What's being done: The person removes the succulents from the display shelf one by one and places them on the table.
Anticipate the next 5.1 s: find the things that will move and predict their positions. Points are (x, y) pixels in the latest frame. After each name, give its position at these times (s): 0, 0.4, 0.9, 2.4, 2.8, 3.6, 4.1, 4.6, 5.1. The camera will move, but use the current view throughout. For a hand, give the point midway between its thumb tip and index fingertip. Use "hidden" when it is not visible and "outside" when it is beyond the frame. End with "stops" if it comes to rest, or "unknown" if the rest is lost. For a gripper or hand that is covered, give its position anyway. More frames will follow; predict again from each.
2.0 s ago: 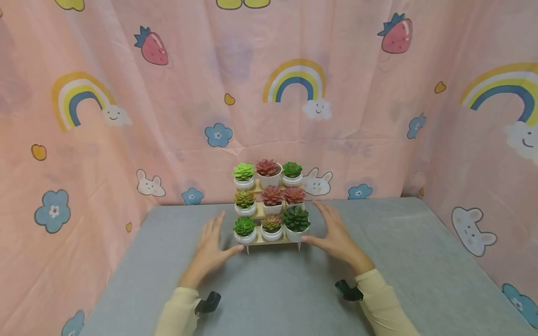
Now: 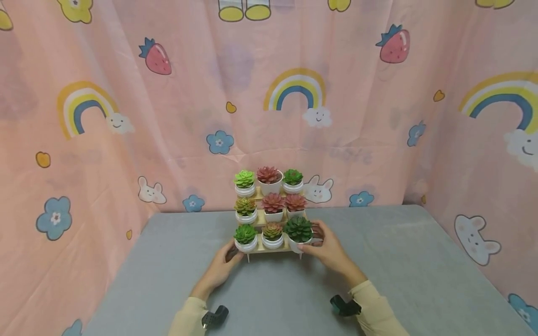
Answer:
dark green succulent in white pot: (299, 232) (309, 229) (326, 224) (326, 236) stops
right hand: (309, 231) (320, 225) (333, 222) (335, 231) (337, 222) (292, 233) (282, 233) (283, 235) (288, 238)

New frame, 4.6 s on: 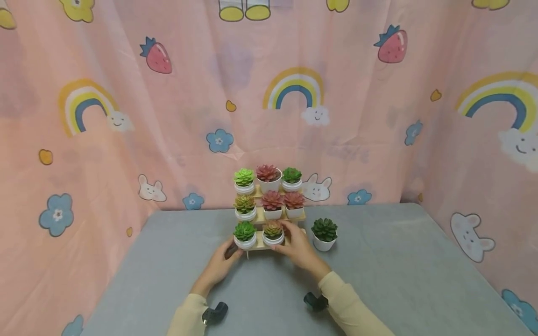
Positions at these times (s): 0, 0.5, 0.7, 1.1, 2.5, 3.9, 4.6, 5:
orange-green succulent in round white pot: (273, 233) (279, 236) (282, 239) (296, 239) (350, 221) (352, 234) stops
right hand: (282, 232) (286, 235) (289, 238) (303, 238) (353, 218) (356, 233) (356, 236) (356, 232)

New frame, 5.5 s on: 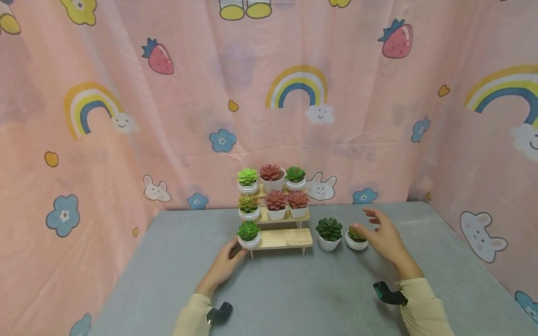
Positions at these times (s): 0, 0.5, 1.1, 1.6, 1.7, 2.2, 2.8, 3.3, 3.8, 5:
bright green succulent in round white pot: (249, 234) (249, 234) (249, 234) (249, 234) (249, 234) (248, 234) (249, 236) (259, 243) (274, 254) (325, 225)
right hand: (364, 215) (327, 226) (288, 242) (263, 234) (263, 233) (260, 233) (256, 234) (265, 240) (279, 252) (332, 222)

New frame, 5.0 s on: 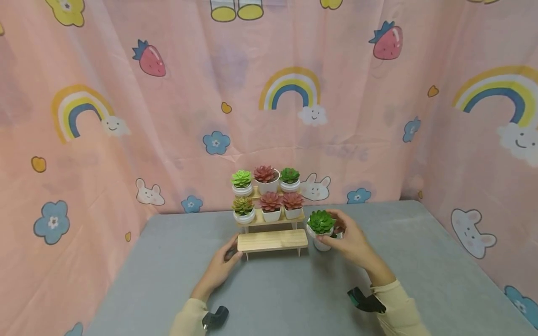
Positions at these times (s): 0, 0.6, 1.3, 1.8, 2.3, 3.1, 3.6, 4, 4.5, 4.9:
bright green succulent in round white pot: (320, 225) (342, 220) (364, 219) (375, 222) (377, 233) stops
right hand: (327, 222) (348, 215) (368, 216) (380, 219) (384, 230) (386, 222) (379, 214) (368, 212) (359, 212) (350, 215)

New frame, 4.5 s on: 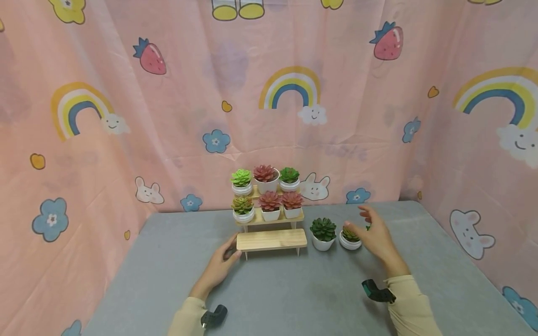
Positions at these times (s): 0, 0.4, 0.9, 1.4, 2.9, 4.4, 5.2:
red succulent in square white pot: (292, 204) (292, 204) (292, 204) (292, 204) (292, 204) (294, 205) (327, 205)
right hand: (358, 213) (350, 215) (340, 218) (334, 220) (323, 210) (302, 203) (333, 202)

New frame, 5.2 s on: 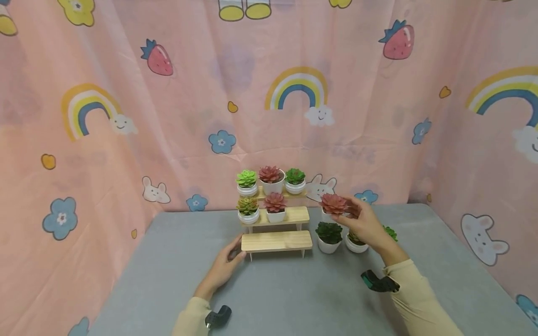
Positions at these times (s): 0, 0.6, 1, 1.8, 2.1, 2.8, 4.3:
red succulent in square white pot: (333, 207) (359, 213) (370, 224) (348, 246) (343, 253) (338, 265) (338, 267)
right hand: (339, 204) (366, 211) (376, 221) (355, 243) (350, 250) (346, 262) (345, 265)

